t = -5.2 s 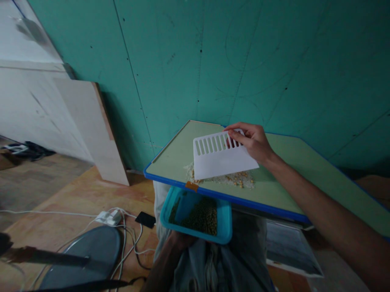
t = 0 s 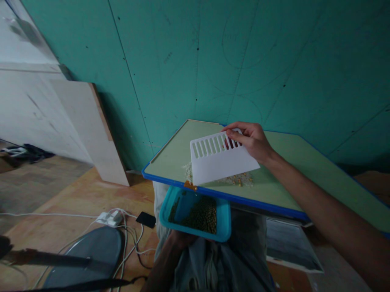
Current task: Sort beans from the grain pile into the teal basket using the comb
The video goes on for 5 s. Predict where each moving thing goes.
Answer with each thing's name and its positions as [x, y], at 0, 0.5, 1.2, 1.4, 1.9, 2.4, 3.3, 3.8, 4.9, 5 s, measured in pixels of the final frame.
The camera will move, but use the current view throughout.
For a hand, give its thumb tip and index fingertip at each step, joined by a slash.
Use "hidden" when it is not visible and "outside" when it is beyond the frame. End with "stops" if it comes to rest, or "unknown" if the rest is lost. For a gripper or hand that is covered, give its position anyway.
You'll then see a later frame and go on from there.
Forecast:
white plastic comb: [222, 158] [219, 152] [219, 156] [220, 156] [219, 159] [224, 152] [230, 156] [237, 154] [223, 146] [223, 147]
left hand: [188, 209]/[199, 210] [188, 206]/[196, 212] [188, 207]/[199, 211] [188, 206]/[199, 209] [188, 208]/[198, 209] [187, 207]/[199, 209] [186, 210]/[198, 210] [186, 203]/[203, 205] [186, 205]/[202, 207] [184, 203]/[203, 202]
right hand: [226, 133]/[222, 132] [226, 129]/[222, 130] [224, 133]/[221, 133] [225, 133]/[221, 133] [225, 133]/[221, 133] [229, 129]/[226, 129] [233, 131]/[229, 130] [237, 128]/[234, 129] [232, 128]/[228, 128] [232, 129]/[228, 129]

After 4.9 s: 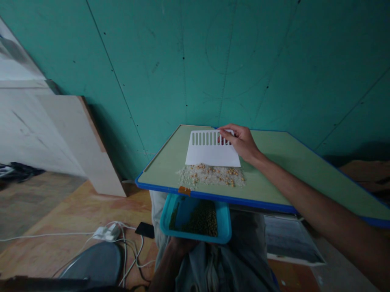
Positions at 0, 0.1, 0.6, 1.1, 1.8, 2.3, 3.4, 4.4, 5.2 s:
white plastic comb: [213, 149] [213, 151] [213, 151] [209, 154] [208, 156] [209, 157] [213, 157] [212, 160] [211, 162]
right hand: [220, 131]/[217, 131] [219, 132]/[216, 132] [219, 131]/[216, 131] [216, 134]/[213, 134] [215, 136]/[211, 136] [215, 137]/[212, 137] [223, 140]/[220, 138] [221, 141]/[218, 140] [219, 143]/[217, 141]

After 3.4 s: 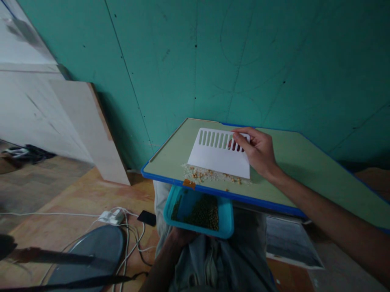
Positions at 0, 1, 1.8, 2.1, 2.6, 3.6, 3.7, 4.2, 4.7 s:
white plastic comb: [221, 152] [221, 155] [219, 157] [219, 159] [220, 158] [225, 159] [224, 159] [224, 160] [222, 156]

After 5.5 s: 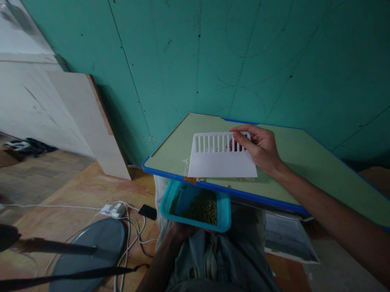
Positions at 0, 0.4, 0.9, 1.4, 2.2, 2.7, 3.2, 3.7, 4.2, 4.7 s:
left hand: [187, 203]/[195, 203] [188, 205]/[193, 206] [187, 204]/[195, 204] [189, 204]/[195, 205] [189, 204]/[196, 204] [187, 202]/[197, 202] [186, 203]/[196, 202] [187, 202]/[197, 203] [186, 202]/[198, 202] [184, 195]/[202, 192]

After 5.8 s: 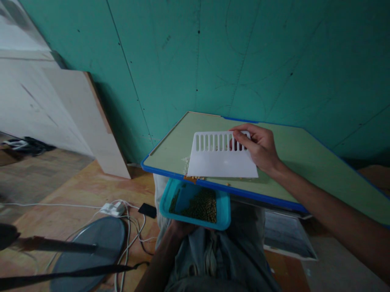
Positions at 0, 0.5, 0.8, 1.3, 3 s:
white plastic comb: [222, 155] [224, 155] [229, 150] [247, 148] [242, 162]
left hand: [188, 201]/[196, 203] [189, 200]/[197, 202] [187, 202]/[195, 203] [185, 199]/[197, 199] [185, 195]/[203, 191]
right hand: [233, 134]/[230, 132] [234, 133]/[232, 132] [240, 128]/[237, 127] [264, 127]/[261, 126] [257, 141]/[253, 139]

